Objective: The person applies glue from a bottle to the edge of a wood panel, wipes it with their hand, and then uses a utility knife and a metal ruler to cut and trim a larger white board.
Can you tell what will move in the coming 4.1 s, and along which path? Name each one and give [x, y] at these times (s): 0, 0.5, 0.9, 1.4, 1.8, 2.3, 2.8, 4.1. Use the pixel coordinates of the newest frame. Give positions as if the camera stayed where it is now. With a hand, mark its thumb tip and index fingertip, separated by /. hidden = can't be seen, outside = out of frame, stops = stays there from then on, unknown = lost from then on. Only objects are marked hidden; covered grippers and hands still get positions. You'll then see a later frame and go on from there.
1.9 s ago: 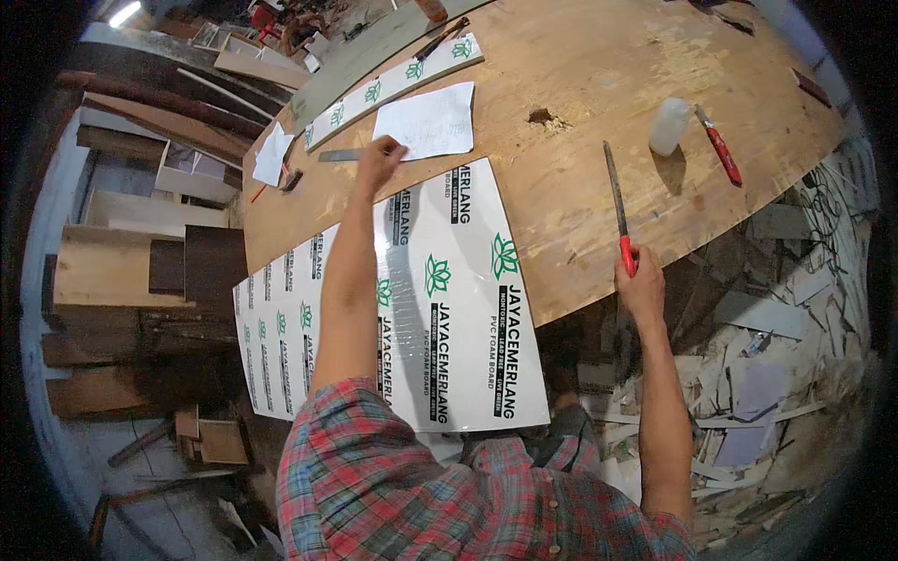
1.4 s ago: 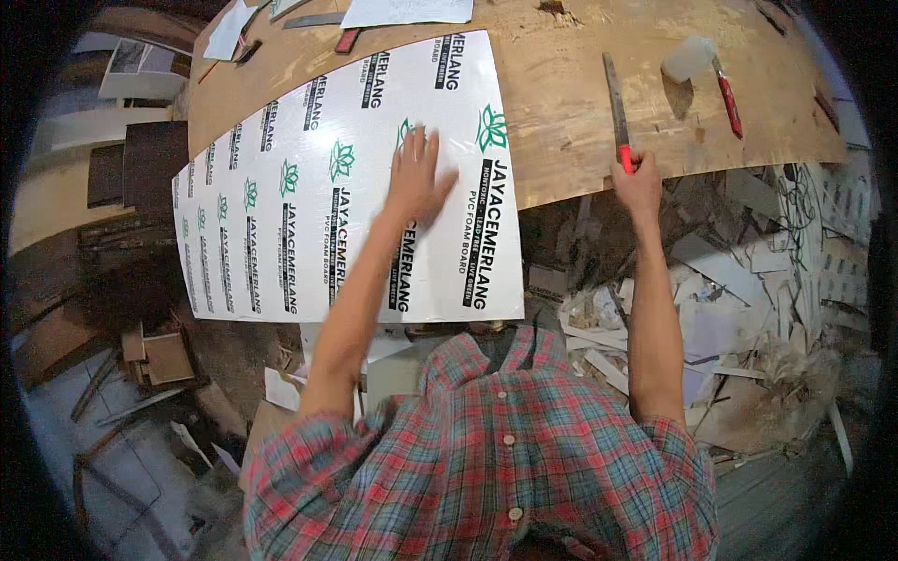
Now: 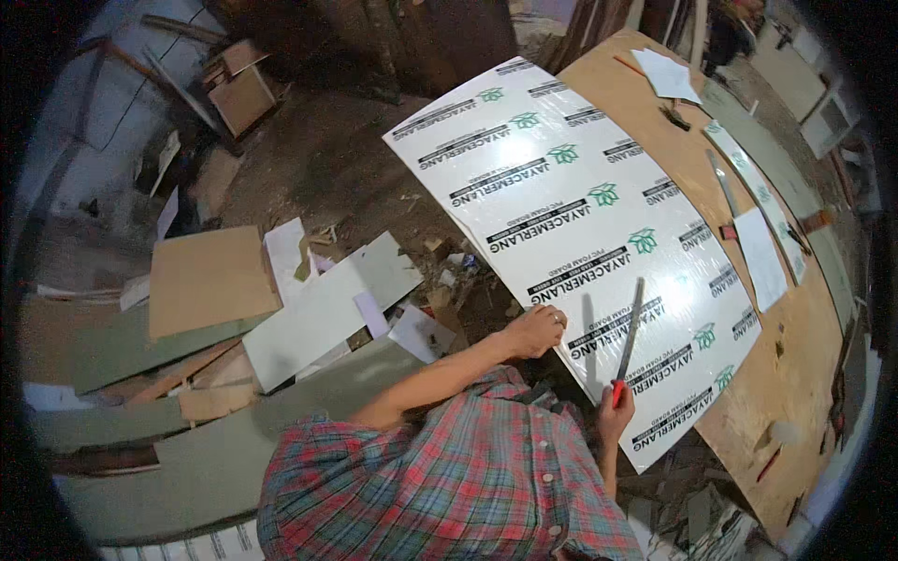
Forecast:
metal file with red handle: [629, 344] [583, 304] [576, 260] [579, 248] [580, 250] [534, 214] [525, 217] [485, 209]
left hand: [554, 342]/[552, 336] [500, 286]/[502, 276] [456, 242]/[460, 236] [459, 233]/[459, 230] [460, 224]/[460, 221] [472, 224]/[473, 224] [438, 207]/[448, 204] [456, 201]/[464, 203]
right hand: [610, 388]/[614, 383] [590, 349]/[594, 347] [557, 299]/[565, 302] [555, 283]/[559, 286] [550, 282]/[558, 285] [476, 228]/[490, 236] [468, 234]/[484, 241] [454, 246]/[470, 240]

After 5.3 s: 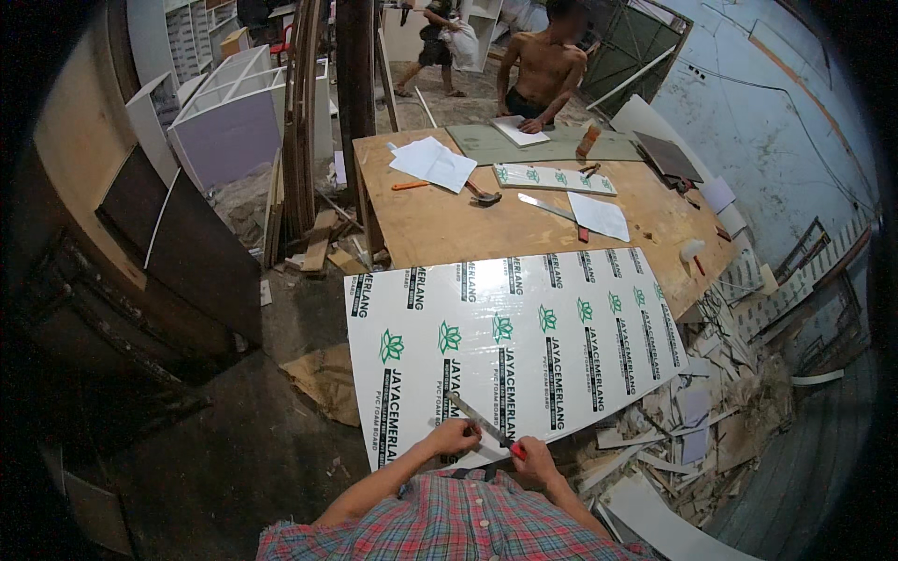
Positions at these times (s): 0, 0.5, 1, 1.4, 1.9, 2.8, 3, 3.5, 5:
metal file with red handle: [485, 425] [479, 430] [491, 419] [494, 410] stops
left hand: [479, 438]/[477, 434] [473, 436]/[470, 433] [480, 453]/[477, 443] [490, 458]/[489, 448] [484, 454]/[482, 445] [485, 449]/[479, 442] [484, 446]/[480, 439] stops

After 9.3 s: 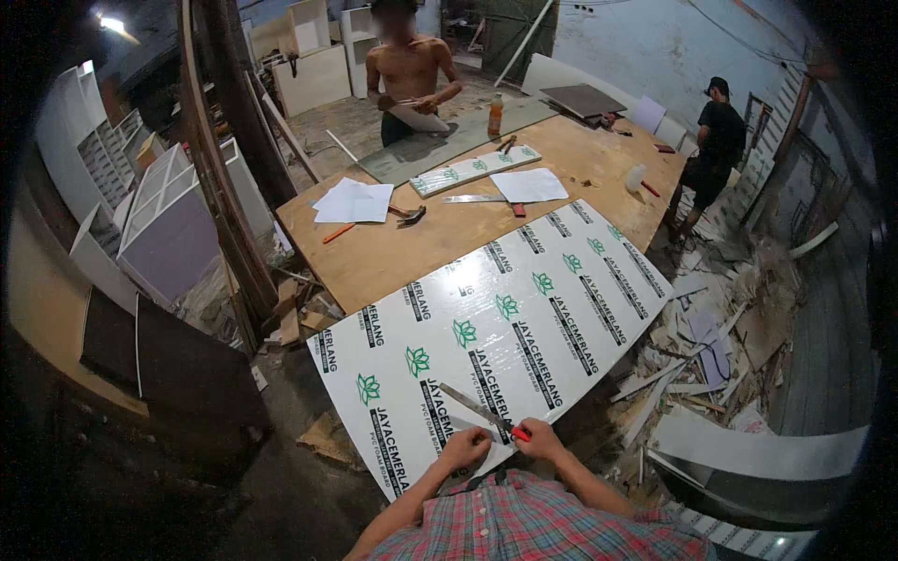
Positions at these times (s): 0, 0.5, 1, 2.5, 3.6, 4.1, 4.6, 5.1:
metal file with red handle: [484, 412] [485, 413] [485, 410] [502, 408] [500, 400] [488, 432] [484, 438] [480, 445]
left hand: [490, 442]/[486, 436] [491, 441]/[488, 435] [491, 441]/[490, 435] [456, 473]/[453, 465] [409, 518]/[394, 507] [398, 510]/[388, 504] [395, 501]/[384, 495] [395, 502]/[381, 495]

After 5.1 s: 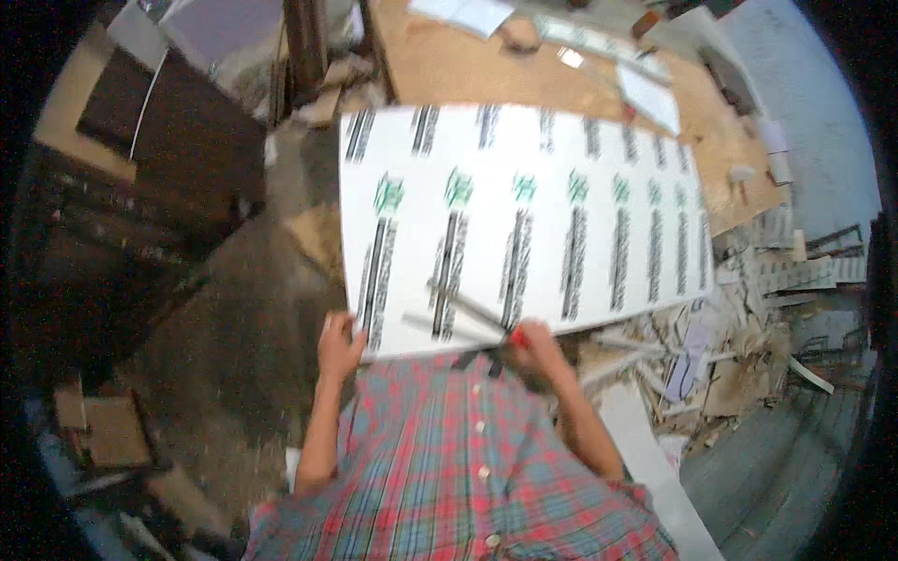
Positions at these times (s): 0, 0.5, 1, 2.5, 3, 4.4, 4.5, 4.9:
metal file with red handle: [476, 311] [468, 311] [472, 306] [560, 268] [554, 265] [594, 341] [592, 345] [606, 327]
left hand: [362, 332]/[351, 318] [366, 319]/[356, 313] [366, 316]/[356, 309] [510, 336]/[516, 320] [509, 330]/[512, 320] [518, 341]/[519, 326] [531, 336]/[534, 322] [545, 322]/[547, 314]
right hand: [516, 344]/[520, 339] [506, 346]/[506, 337] [504, 343]/[511, 337] [529, 310]/[535, 313] [524, 311]/[531, 315] [549, 358]/[551, 365] [547, 363]/[547, 369] [571, 352]/[572, 357]

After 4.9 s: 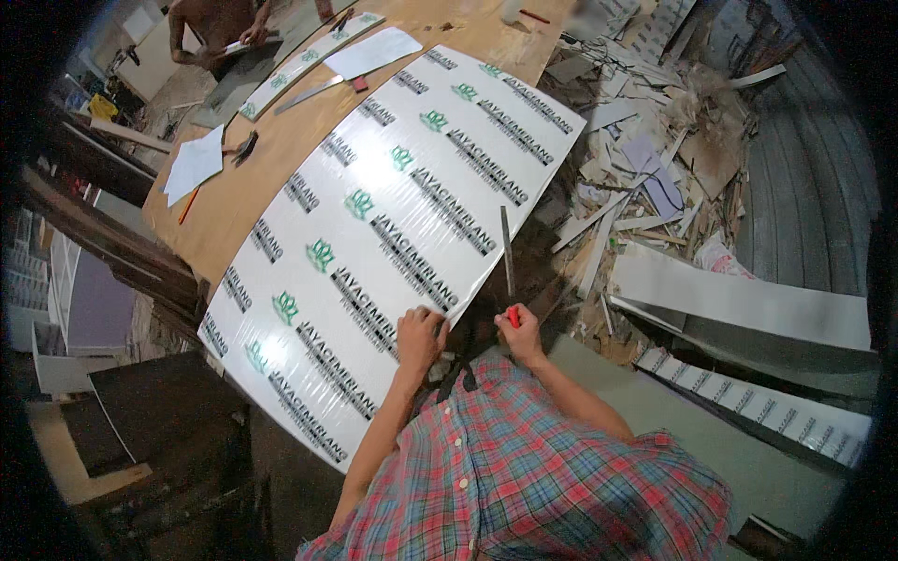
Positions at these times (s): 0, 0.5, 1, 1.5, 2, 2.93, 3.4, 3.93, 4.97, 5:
metal file with red handle: [508, 266] [465, 231] [393, 305] [390, 286] [389, 291] [386, 295] [387, 290] [400, 280] [381, 250] [382, 248]
left hand: [446, 325]/[440, 317] [427, 320]/[425, 323] [436, 318]/[426, 319] [401, 380]/[391, 381] [389, 393]/[382, 397] [349, 439]/[344, 443] [358, 470]/[343, 473] [351, 455]/[340, 456] [335, 427]/[320, 425] [336, 426]/[322, 423]
right hand: [499, 317]/[506, 319] [487, 279]/[494, 273] [445, 309]/[444, 302] [439, 305]/[441, 296] [438, 308]/[441, 297] [436, 310]/[437, 299] [436, 306]/[437, 295] [449, 300]/[450, 286] [446, 276]/[452, 272] [448, 276]/[454, 271]

